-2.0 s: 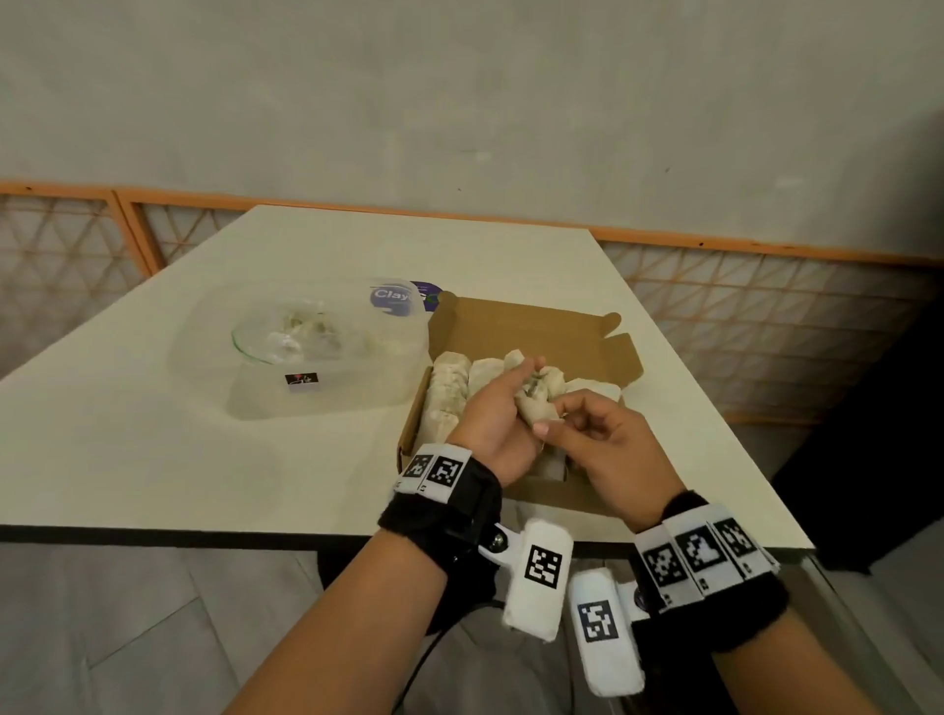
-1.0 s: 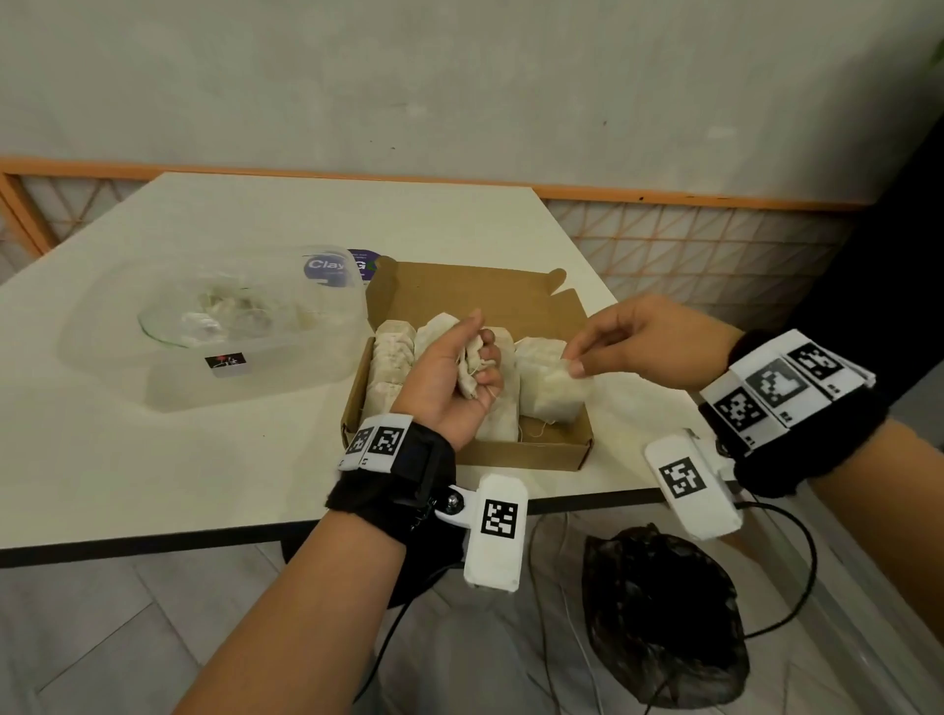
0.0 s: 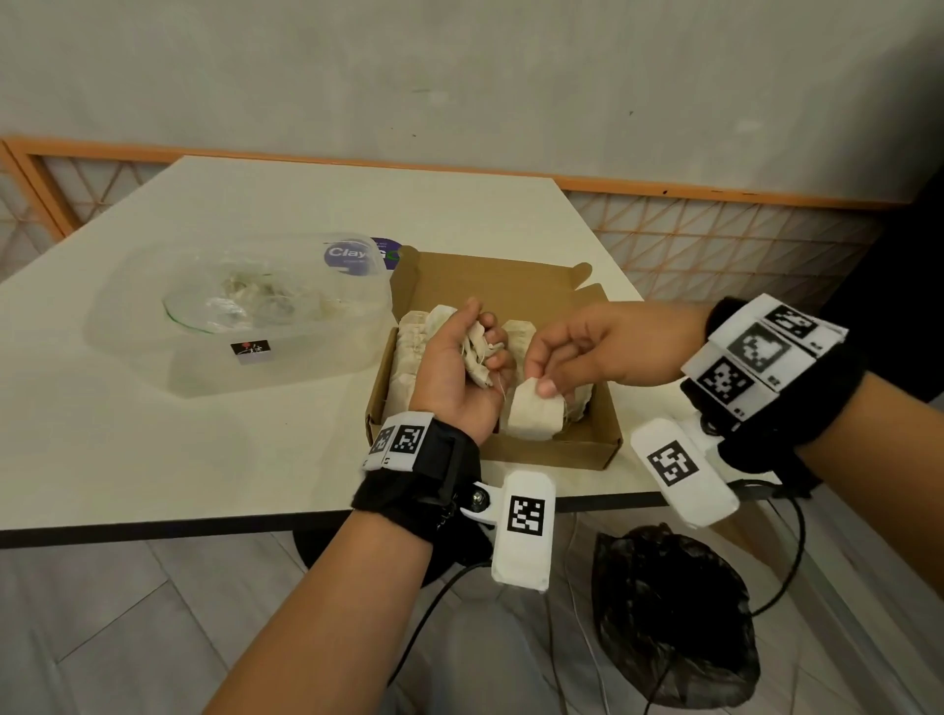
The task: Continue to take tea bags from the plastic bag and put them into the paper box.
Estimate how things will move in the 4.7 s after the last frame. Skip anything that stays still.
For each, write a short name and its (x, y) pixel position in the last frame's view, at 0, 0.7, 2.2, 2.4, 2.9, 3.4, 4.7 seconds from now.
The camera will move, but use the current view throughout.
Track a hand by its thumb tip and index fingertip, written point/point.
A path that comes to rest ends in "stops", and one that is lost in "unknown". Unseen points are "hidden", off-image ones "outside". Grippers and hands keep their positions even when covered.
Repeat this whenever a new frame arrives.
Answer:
small bunch of tea bags: (475, 351) (478, 340) (434, 312) (420, 317) (408, 301) (393, 306) (414, 316)
white tea bag: hidden (487, 353) (481, 334) (465, 339) (493, 314) (573, 329) hidden
left hand: (482, 303)/(485, 315) (469, 313)/(501, 306) (451, 303)/(457, 303) (430, 305)/(440, 303) (426, 276)/(428, 288) (404, 282)/(407, 287) (420, 306)/(434, 293)
right hand: (536, 395)/(527, 391) (478, 334)/(500, 325) (532, 299)/(534, 280) (479, 347)/(460, 298) (471, 292)/(496, 312) (574, 335)/(554, 302) (498, 306)/(499, 312)

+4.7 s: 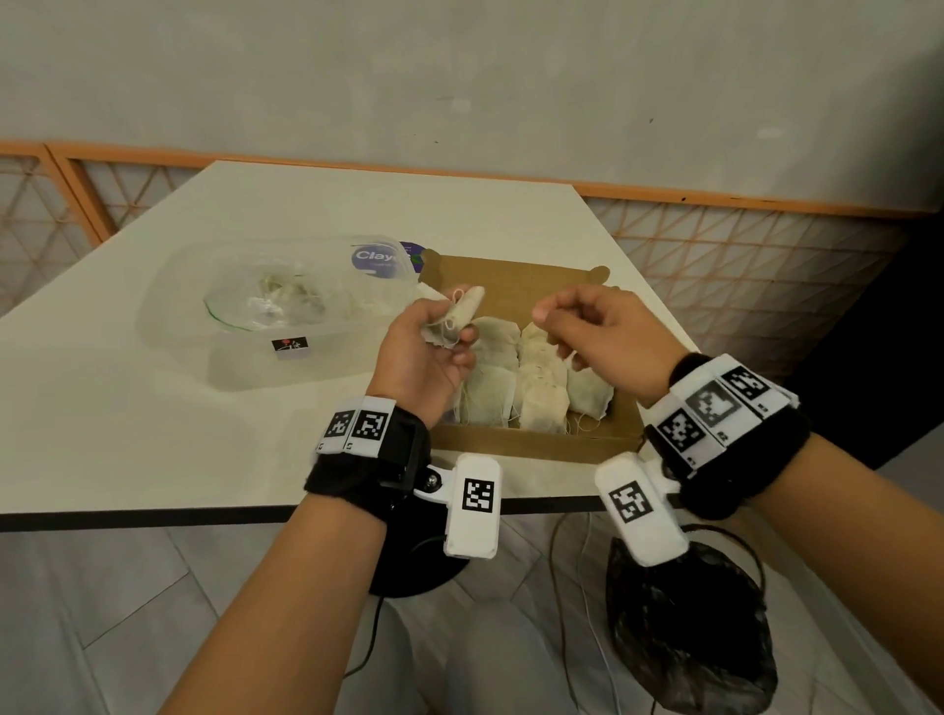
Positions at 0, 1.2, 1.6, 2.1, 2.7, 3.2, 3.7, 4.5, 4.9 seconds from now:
small bunch of tea bags: (447, 317) (398, 329) (351, 354) (393, 327) (353, 348) (340, 337) (353, 319) hidden hidden
white tea bag: (463, 308) (525, 315) (472, 383) (480, 402) stops
white tea bag: hidden hidden hidden (441, 323) (421, 390) (423, 398) (424, 401) (435, 398) (435, 398)
white tea bag: hidden hidden hidden hidden hidden hidden hidden (513, 318) (590, 357)
left hand: (452, 308)/(466, 296) (408, 299)/(428, 295) (361, 322)/(366, 318) (435, 334)/(430, 331) (377, 325)/(384, 325) (356, 307)/(373, 314) (366, 284)/(392, 290) (512, 311)/(506, 309) (460, 285)/(470, 284)
right hand: (530, 309)/(530, 314) (522, 306)/(526, 306) (462, 353)/(462, 338) (449, 278)/(466, 267) (424, 394)/(422, 381) (434, 364)/(432, 341) (441, 389)/(443, 402) (511, 304)/(520, 301) (581, 342)/(582, 347)

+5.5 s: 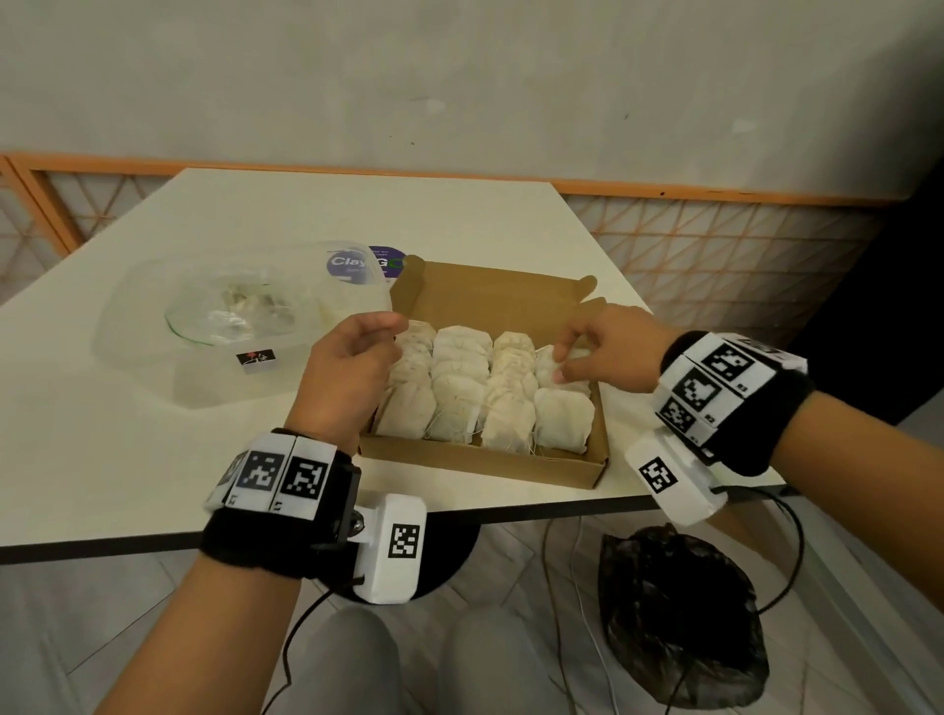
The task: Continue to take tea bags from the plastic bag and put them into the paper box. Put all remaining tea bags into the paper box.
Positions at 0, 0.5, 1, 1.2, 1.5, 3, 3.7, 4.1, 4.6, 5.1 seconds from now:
large bunch of tea bags: (252, 308) (252, 308) (252, 308) (252, 308) (252, 308) (321, 227) (294, 261) (354, 241) (394, 268) (313, 254)
clear zip plastic bag: (239, 313) (239, 313) (239, 313) (239, 313) (243, 291) (227, 291) (226, 295) (230, 327) (245, 329) (281, 315)
left hand: (392, 346)/(403, 318) (381, 378)/(404, 335) (197, 238)/(194, 215) (211, 293)/(178, 271) (254, 298)/(230, 312) (208, 291)/(210, 287) (208, 307)/(237, 283) (204, 257)/(129, 247) (218, 308)/(224, 322) (268, 280)/(278, 296)
right hand: (551, 376)/(557, 364) (558, 424)/(558, 414) (329, 327)/(321, 319) (272, 284)/(302, 269) (290, 342)/(306, 312) (304, 228)/(292, 205) (235, 284)/(249, 265) (308, 254)/(314, 249) (335, 284)/(348, 275) (251, 254)/(282, 267)

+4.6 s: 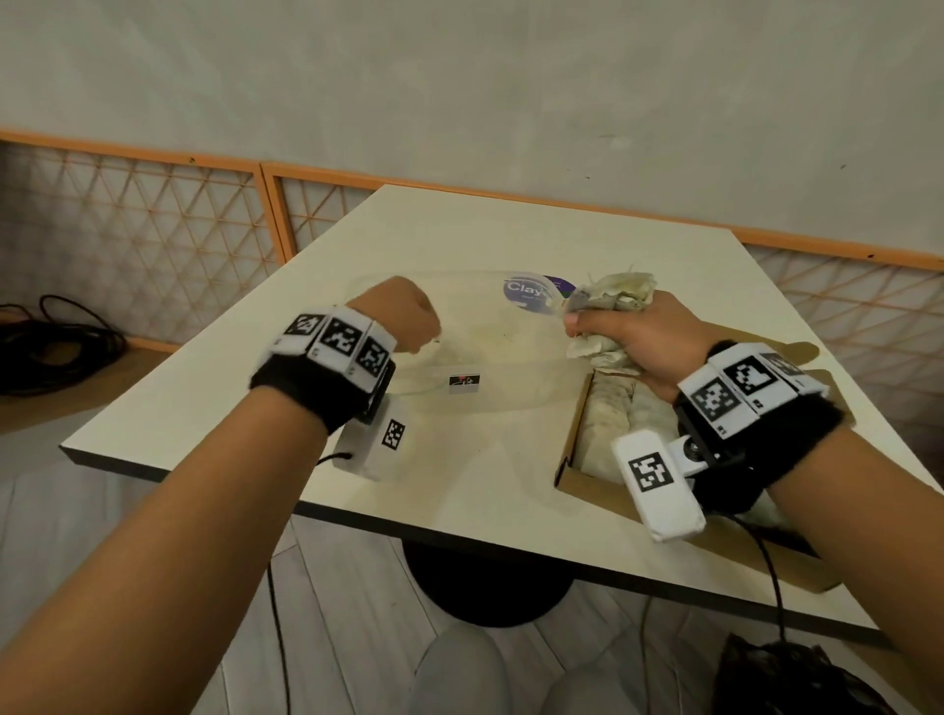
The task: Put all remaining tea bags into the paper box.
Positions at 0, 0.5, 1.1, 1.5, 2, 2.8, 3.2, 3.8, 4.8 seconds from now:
large bunch of tea bags: (611, 313) (533, 286) (547, 269) (562, 265) (659, 315) (677, 381) (714, 409) (700, 415) (705, 447)
clear zip plastic bag: (447, 342) (481, 335) (472, 293) (494, 337) stops
brown cardboard box: (705, 447) (705, 447) (705, 447) (705, 447) (705, 447) (705, 447) (678, 414) stops
left hand: (438, 322)/(438, 335) (489, 305)/(491, 320) (491, 298)/(481, 305) (466, 265)/(470, 266) (640, 251)/(686, 272) (695, 363)/(699, 361) (742, 392)/(740, 390) (726, 391)/(739, 378) (739, 421)/(749, 420)
right hand: (556, 320)/(560, 310) (483, 281)/(503, 295) (497, 282)/(517, 280) (519, 260)/(528, 258) (652, 256)/(632, 277) (802, 478)/(817, 430) (779, 459)/(784, 432) (782, 400)/(803, 405) (764, 395)/(761, 384)

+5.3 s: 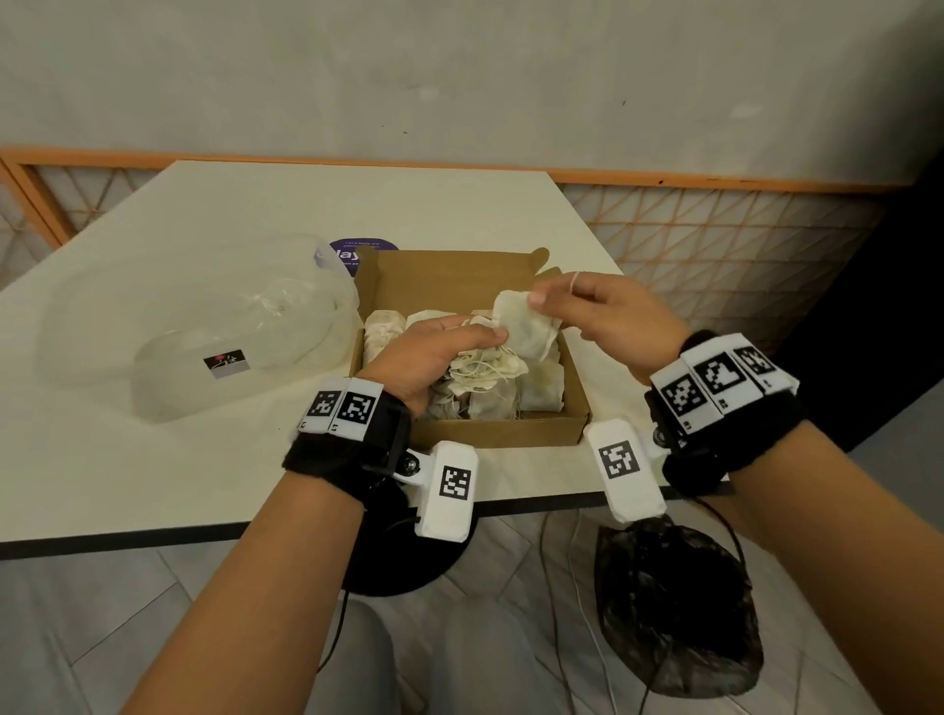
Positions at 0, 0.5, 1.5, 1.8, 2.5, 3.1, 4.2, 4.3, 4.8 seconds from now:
large bunch of tea bags: (482, 366) (464, 334) (459, 334) (454, 329) (469, 334) (477, 325) (374, 294) stops
white tea bag: (525, 324) (544, 392) (540, 392) hidden hidden hidden hidden hidden hidden
white tea bag: hidden hidden hidden hidden (494, 320) (515, 301) (440, 387) stops
left hand: (506, 337)/(510, 337) (467, 297)/(475, 303) (460, 295)/(468, 297) (454, 292)/(460, 295) (475, 297)/(488, 305) (496, 308)/(501, 322) (379, 264)/(383, 267) stops
right hand: (531, 293)/(525, 296) (539, 392)/(542, 385) (549, 354)/(546, 332) (507, 417)/(509, 421) (490, 319)/(491, 326) (525, 306)/(526, 308) (456, 380)/(461, 380) (457, 380)/(463, 379) (452, 371)/(457, 363)

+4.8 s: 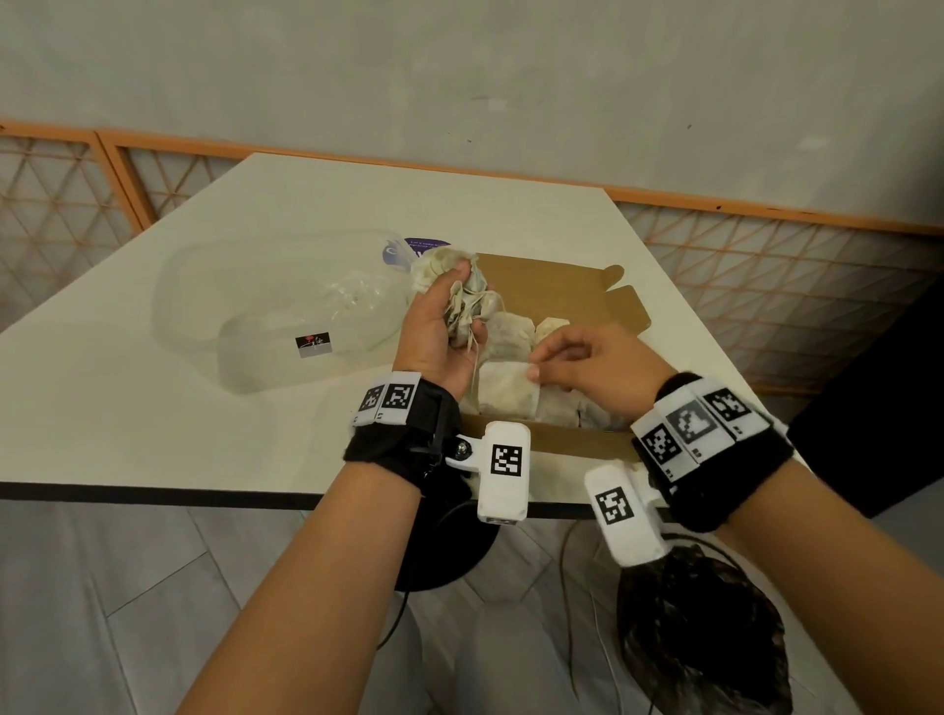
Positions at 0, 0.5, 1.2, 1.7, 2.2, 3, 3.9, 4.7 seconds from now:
large bunch of tea bags: (457, 292) (460, 291) (477, 296) (496, 314) (474, 307) (485, 310) (504, 319) (502, 332)
white tea bag: hidden hidden hidden (543, 279) (629, 404) (608, 400) stops
white tea bag: hidden hidden hidden hidden hidden hidden (551, 295) (521, 337)
left hand: (465, 265)/(470, 268) (469, 266)/(473, 272) (484, 268)/(504, 276) (509, 287)/(502, 287) (488, 277)/(483, 285) (475, 274)/(503, 287) (525, 312)/(519, 303) (521, 312)/(528, 324)
right hand: (522, 373)/(528, 365) (501, 388)/(507, 384) (492, 322)/(505, 304) (553, 266)/(553, 262) (622, 386)/(622, 384) (497, 325)/(515, 296) (565, 281)/(561, 264) (548, 332)/(534, 303)

